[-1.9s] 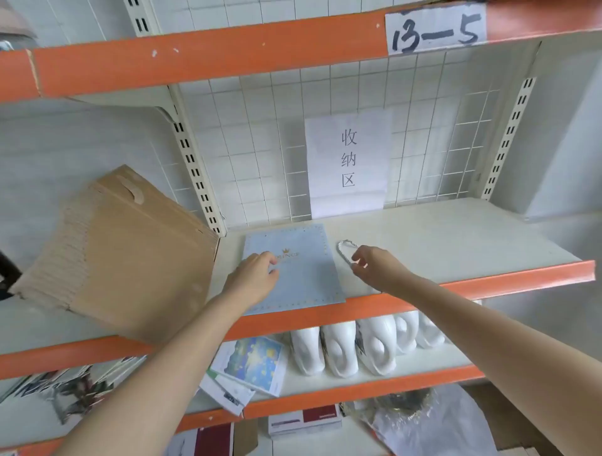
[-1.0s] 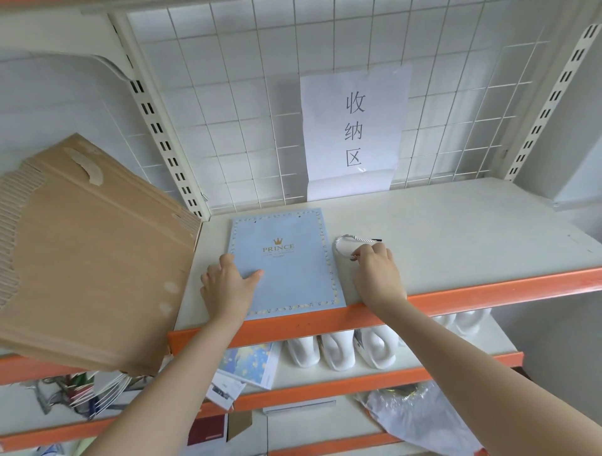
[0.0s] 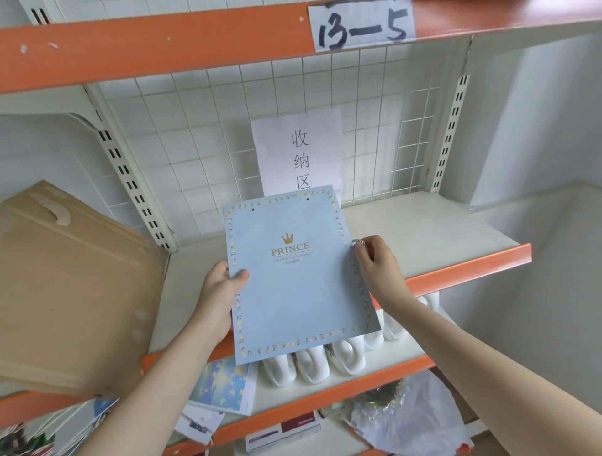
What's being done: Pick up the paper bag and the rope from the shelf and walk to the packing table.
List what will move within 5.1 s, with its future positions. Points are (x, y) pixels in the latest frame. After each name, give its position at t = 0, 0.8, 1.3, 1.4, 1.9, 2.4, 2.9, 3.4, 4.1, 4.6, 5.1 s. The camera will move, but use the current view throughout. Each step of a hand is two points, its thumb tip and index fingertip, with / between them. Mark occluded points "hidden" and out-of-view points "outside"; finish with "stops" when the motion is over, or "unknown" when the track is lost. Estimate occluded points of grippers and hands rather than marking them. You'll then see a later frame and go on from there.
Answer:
light blue paper gift bag: (297, 273) outside outside outside hidden hidden hidden hidden hidden hidden hidden
left hand: (245, 272)/(250, 266) (381, 418)/(408, 393) outside outside unknown
right hand: (358, 241)/(355, 250) outside unknown

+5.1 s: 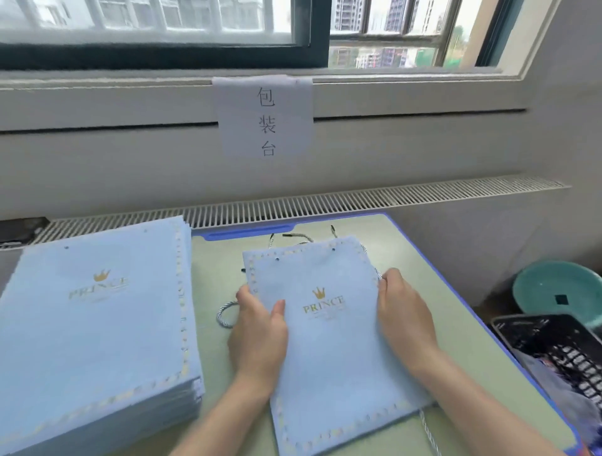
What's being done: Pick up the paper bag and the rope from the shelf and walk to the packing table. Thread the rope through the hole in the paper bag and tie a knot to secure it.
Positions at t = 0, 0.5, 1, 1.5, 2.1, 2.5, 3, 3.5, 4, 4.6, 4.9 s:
light blue paper gift bag: (334, 337) (319, 303) (313, 291) (320, 286) (320, 283) (319, 281) (353, 351) (356, 342) (356, 350) (348, 355) (348, 353)
twisted blue-white rope with black tips: (423, 421) (399, 363) (390, 339) (386, 234) (395, 335) (369, 255) (338, 250) (327, 281) (358, 265) (359, 259) (362, 258)
left hand: (276, 299)/(252, 285) (271, 271)/(253, 272) (264, 264)/(262, 252) (257, 258)/(237, 230) (258, 260)/(254, 248) (260, 261)/(260, 258) (276, 287)/(254, 248) (278, 279)/(288, 246) (283, 278)/(283, 268) (276, 277)/(288, 260) (278, 276)/(286, 257)
right hand: (389, 283)/(388, 295) (380, 269)/(370, 268) (366, 240)/(364, 251) (434, 202)/(425, 195) (432, 211)/(423, 201) (366, 214)/(348, 213) (337, 238)/(340, 219) (344, 316)/(319, 298) (309, 266)/(291, 265) (299, 270)/(308, 275) (299, 270)/(302, 278)

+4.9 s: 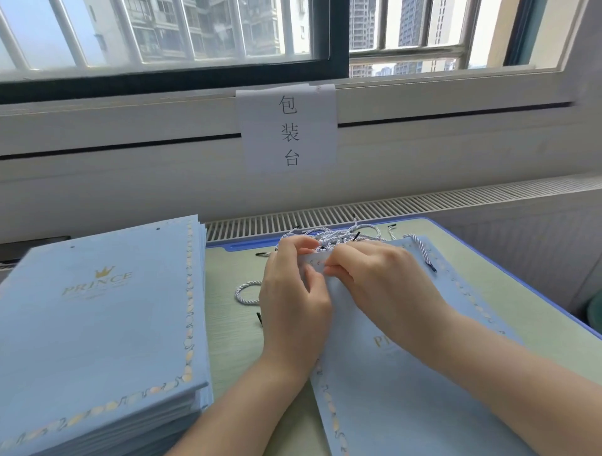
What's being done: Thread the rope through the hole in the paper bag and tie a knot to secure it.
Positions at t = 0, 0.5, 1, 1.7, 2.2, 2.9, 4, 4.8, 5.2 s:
light blue paper gift bag: (414, 371) (418, 369) (419, 370) (418, 371) (420, 373) (417, 370) (426, 378) (420, 377) (414, 375)
twisted blue-white rope with black tips: (416, 244) (430, 238) (425, 238) (353, 256) (342, 254) (340, 263) (350, 265) (340, 258) (361, 276)
left hand: (309, 271)/(320, 244) (306, 268)/(314, 245) (307, 271)/(317, 247) (309, 266)/(324, 248) (315, 274)/(337, 252) (306, 274)/(330, 256) (316, 282)/(348, 261) (312, 274)/(336, 259) (295, 305)/(308, 282)
right hand: (336, 265)/(339, 275) (348, 260)/(347, 265) (336, 268)/(340, 277) (330, 266)/(332, 250) (332, 266)/(319, 253) (331, 270)/(329, 261) (344, 269)/(345, 268) (331, 267)/(330, 260) (424, 232)/(408, 232)

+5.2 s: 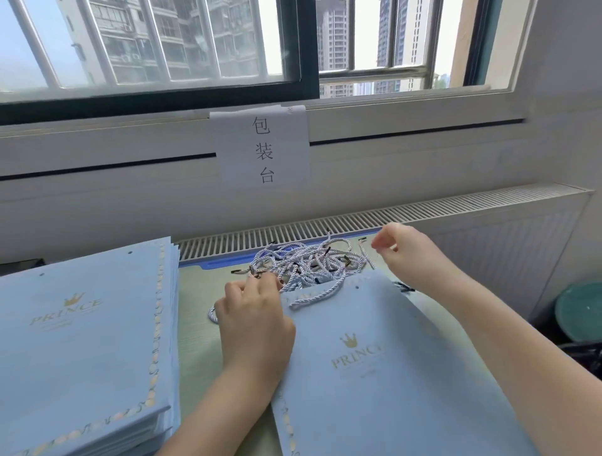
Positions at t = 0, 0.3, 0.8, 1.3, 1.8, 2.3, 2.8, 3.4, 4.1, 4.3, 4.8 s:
light blue paper gift bag: (374, 384) (370, 384) (374, 385) (371, 388) (372, 388) (377, 390) (375, 388) (368, 387) (367, 387) (368, 384) (376, 397)
twisted blue-white rope with black tips: (329, 290) (348, 270) (365, 261) (372, 289) (370, 302) (371, 307) (369, 314) (358, 304) (354, 318) (353, 310) (351, 318)
left hand: (264, 322)/(277, 299) (323, 276)/(319, 267) (345, 268)/(352, 263) (354, 278)/(346, 273) (353, 277)/(344, 274) (343, 279)/(347, 274) (340, 281)/(345, 273) (325, 264)/(337, 267) (317, 264)/(336, 263) (313, 254)/(341, 254) (316, 275)/(346, 269)
right hand: (385, 247)/(370, 247) (382, 270)/(351, 262) (375, 258)/(375, 263) (357, 248)/(366, 264) (359, 269)/(356, 270) (361, 271)/(354, 273) (354, 278)/(354, 283) (350, 266)/(350, 273) (343, 273)/(346, 263) (340, 262)/(347, 240) (341, 253)/(347, 245)

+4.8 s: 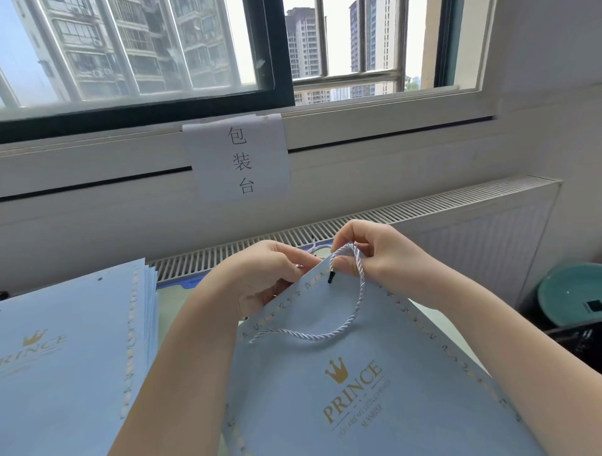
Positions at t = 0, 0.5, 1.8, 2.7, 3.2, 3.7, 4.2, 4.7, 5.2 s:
light blue paper gift bag: (372, 414) (373, 415) (367, 419) (354, 339) (362, 333) (354, 310) (190, 341) (246, 338) (322, 355)
twisted blue-white rope with black tips: (340, 331) (350, 338) (344, 349) (357, 276) (365, 244) (319, 190) (173, 186) hidden hidden
twisted blue-white rope with black tips: hidden hidden hidden hidden hidden hidden (393, 334) (378, 299) (360, 238)
left hand: (301, 288)/(331, 279) (314, 267)/(334, 274) (334, 245)/(327, 279) (367, 241)/(349, 211) (362, 248)/(350, 246) (388, 166)/(336, 204) (183, 213)/(196, 211) (179, 229)/(187, 191) (228, 266)/(231, 270)
right hand: (325, 263)/(331, 255) (326, 279)/(331, 266) (319, 284)/(320, 254) (379, 208)/(383, 196) (393, 204)/(398, 191) (372, 179)/(341, 191) (335, 289)/(331, 276) (376, 224)/(369, 233) (401, 165)/(388, 154)

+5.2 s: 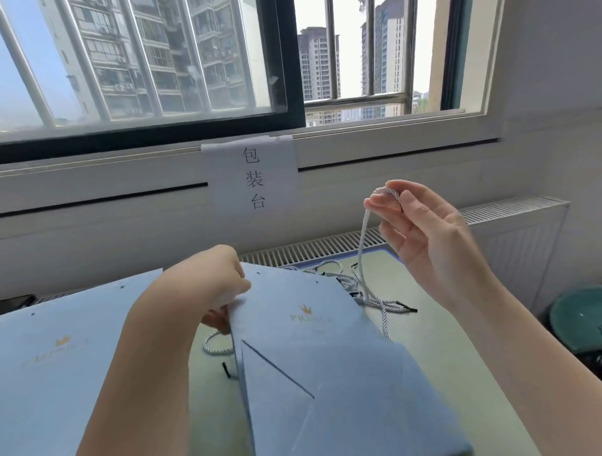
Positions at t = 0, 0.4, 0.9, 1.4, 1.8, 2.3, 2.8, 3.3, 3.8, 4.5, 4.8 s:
light blue paper gift bag: (325, 367) (348, 388) (365, 399) (373, 385) (388, 407) (386, 406) (384, 414) (387, 415) (388, 408) (384, 403) (376, 395)
twisted blue-white rope with black tips: (361, 259) (333, 324) (309, 344) (366, 341) (488, 360) (441, 350) (454, 357) (459, 358) (482, 359) (328, 329) (353, 312)
left hand: (240, 280)/(243, 283) (272, 297)/(255, 301) (285, 301)/(280, 295) (307, 276)/(305, 262) (284, 307)/(297, 286) (280, 312)/(299, 290) (280, 312)/(298, 288) (287, 300)/(295, 293) (307, 312)/(306, 292) (294, 316)/(286, 303) (273, 323)/(278, 304)
right hand: (400, 194)/(387, 184) (361, 280)/(337, 263) (327, 315)/(298, 320) (353, 230)/(340, 241) (319, 299)/(310, 303) (312, 312)/(310, 314) (295, 315)/(294, 309) (297, 309)/(310, 298) (309, 312)/(302, 287) (339, 329)/(339, 325) (385, 302)/(372, 303)

